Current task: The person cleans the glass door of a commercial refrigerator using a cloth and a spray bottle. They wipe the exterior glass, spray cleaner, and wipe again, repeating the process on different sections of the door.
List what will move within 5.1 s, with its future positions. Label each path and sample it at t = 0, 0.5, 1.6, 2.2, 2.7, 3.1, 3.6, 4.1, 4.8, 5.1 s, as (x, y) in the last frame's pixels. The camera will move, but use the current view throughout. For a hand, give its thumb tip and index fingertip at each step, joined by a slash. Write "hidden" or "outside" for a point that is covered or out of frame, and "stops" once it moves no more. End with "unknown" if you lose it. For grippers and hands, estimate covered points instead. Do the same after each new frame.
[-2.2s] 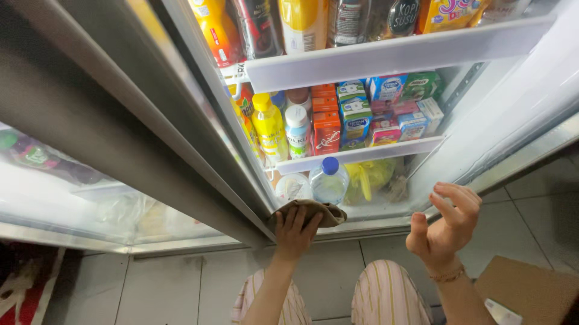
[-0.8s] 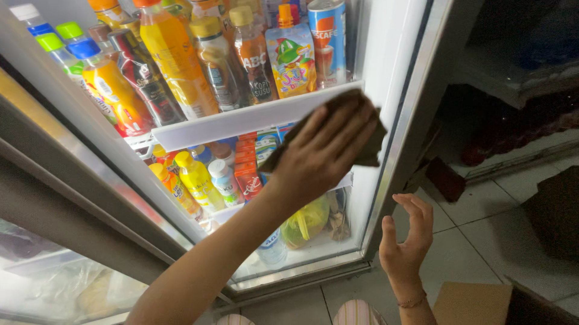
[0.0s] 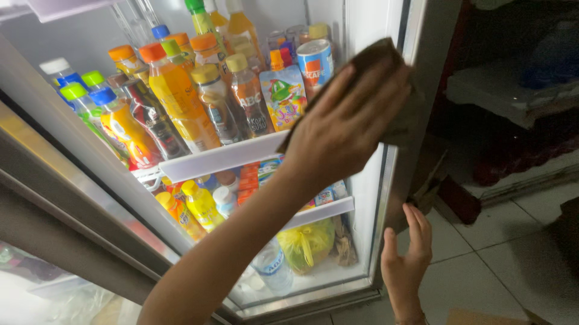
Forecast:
plain olive-brown cloth: (362, 95) (333, 202) (352, 181) (294, 230) (285, 234) (283, 254) (232, 241) (285, 229) (282, 241) (292, 191)
left hand: (371, 122)/(399, 82) (354, 221)/(371, 209) (344, 216)/(360, 202) (288, 246)/(298, 235) (280, 249)/(291, 237) (276, 269)/(285, 257) (239, 253)/(248, 241) (282, 245)/(292, 234) (295, 253)/(301, 242) (310, 207)/(317, 193)
right hand: (391, 229)/(405, 206) (396, 246)/(405, 227) (371, 270)/(375, 255) (338, 275)/(339, 261) (301, 279)/(301, 263) (305, 280)/(305, 264) (310, 268)/(310, 255) (314, 269)/(313, 258) (323, 276)/(324, 268) (323, 276)/(325, 269)

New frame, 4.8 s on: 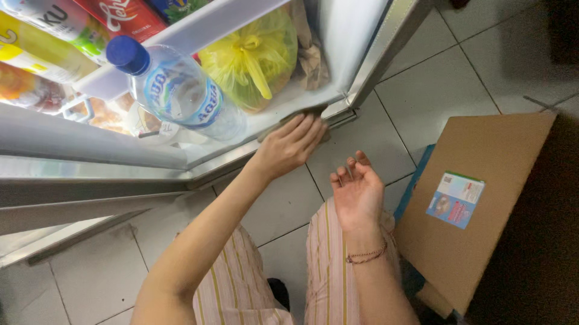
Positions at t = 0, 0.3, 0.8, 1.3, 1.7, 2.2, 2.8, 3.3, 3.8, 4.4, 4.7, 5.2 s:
plain olive-brown cloth: (294, 123) (316, 20) (332, 98) (370, 84) (350, 100) (273, 175) (240, 189) (300, 186) (275, 113) (471, 171) hidden hidden
left hand: (315, 139)/(325, 121) (352, 56)/(370, 20) (354, 117)/(365, 100) (380, 103)/(396, 82) (354, 120)/(366, 100) (281, 194)/(285, 181) (259, 207)/(273, 184) (309, 197)/(321, 182) (344, 142)/(370, 110) (423, 214)/(481, 192) unknown
right hand: (357, 165)/(358, 154) (357, 166)/(360, 156) (366, 167)/(367, 157) (368, 166)/(368, 156) (374, 161)/(369, 152) (382, 180)/(368, 174) (359, 199)/(353, 190) (355, 195)/(352, 189) (394, 169)/(395, 155) (565, 211)/outside unknown

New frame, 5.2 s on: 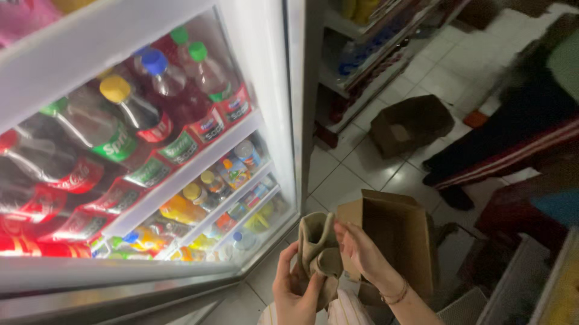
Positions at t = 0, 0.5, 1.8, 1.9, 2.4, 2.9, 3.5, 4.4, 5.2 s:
plain olive-brown cloth: (317, 255) outside hidden hidden outside hidden hidden hidden hidden
left hand: (320, 268)/(303, 239) outside/(384, 273) outside outside outside outside outside outside outside
right hand: (347, 218)/(321, 216) (413, 317)/(406, 288) outside outside outside outside outside unknown

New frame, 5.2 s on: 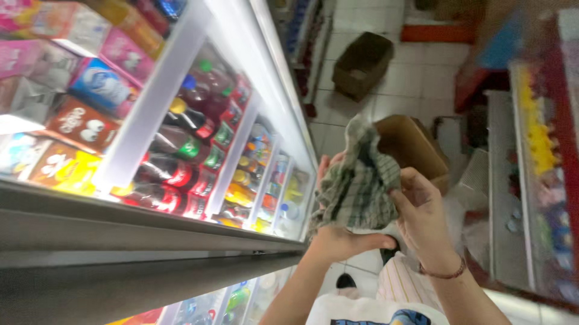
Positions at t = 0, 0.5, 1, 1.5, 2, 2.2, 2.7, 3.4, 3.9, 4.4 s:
green checked cloth: (356, 183) (138, 137) (196, 36) outside hidden hidden outside outside (248, 32) (228, 115)
left hand: (379, 246)/(329, 165) (154, 136)/(93, 145) (197, 43)/outside outside unknown
right hand: (391, 192)/(389, 183) (306, 97)/(290, 99) outside outside outside outside outside outside outside (246, 23)/(240, 13)

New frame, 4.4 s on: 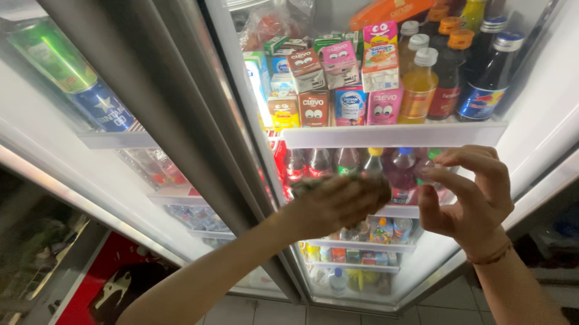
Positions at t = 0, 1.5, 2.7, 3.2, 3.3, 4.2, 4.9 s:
green checked cloth: (344, 193) (342, 207) (363, 234) (306, 228) (312, 230) (302, 221) (295, 187)
left hand: (357, 204)/(380, 193) (353, 218)/(372, 208) (367, 242)/(387, 238) (315, 239)/(330, 231) (318, 238)/(333, 230) (312, 226)/(315, 218) (310, 195)/(311, 184)
right hand: (425, 177)/(428, 169) (427, 253)/(430, 244) (441, 270)/(443, 262) (364, 249)/(364, 243) (359, 248)/(358, 242) (366, 230)/(382, 214) (375, 225)/(401, 212)

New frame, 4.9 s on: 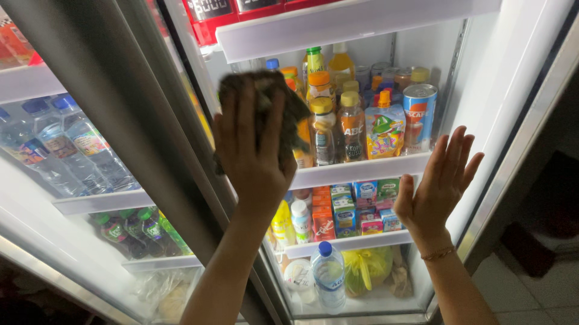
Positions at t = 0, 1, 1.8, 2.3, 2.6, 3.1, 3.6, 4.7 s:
green checked cloth: (262, 119) (421, 162) (434, 225) (415, 204) (339, 206) (304, 267) (318, 290) (349, 294)
left hand: (291, 136)/(289, 102) (447, 184)/(458, 170) (453, 243)/(466, 226) (423, 228)/(435, 213) (350, 225)/(357, 218) (314, 277)/(323, 270) (329, 299)/(341, 289) (360, 309)/(373, 298)
right hand: (408, 171)/(447, 135) (522, 196)/(515, 158) (508, 236)/(508, 208) (475, 253)/(483, 223) (417, 259)/(422, 233) (376, 282)/(377, 266) (377, 303)/(375, 290) (423, 299)/(423, 288)

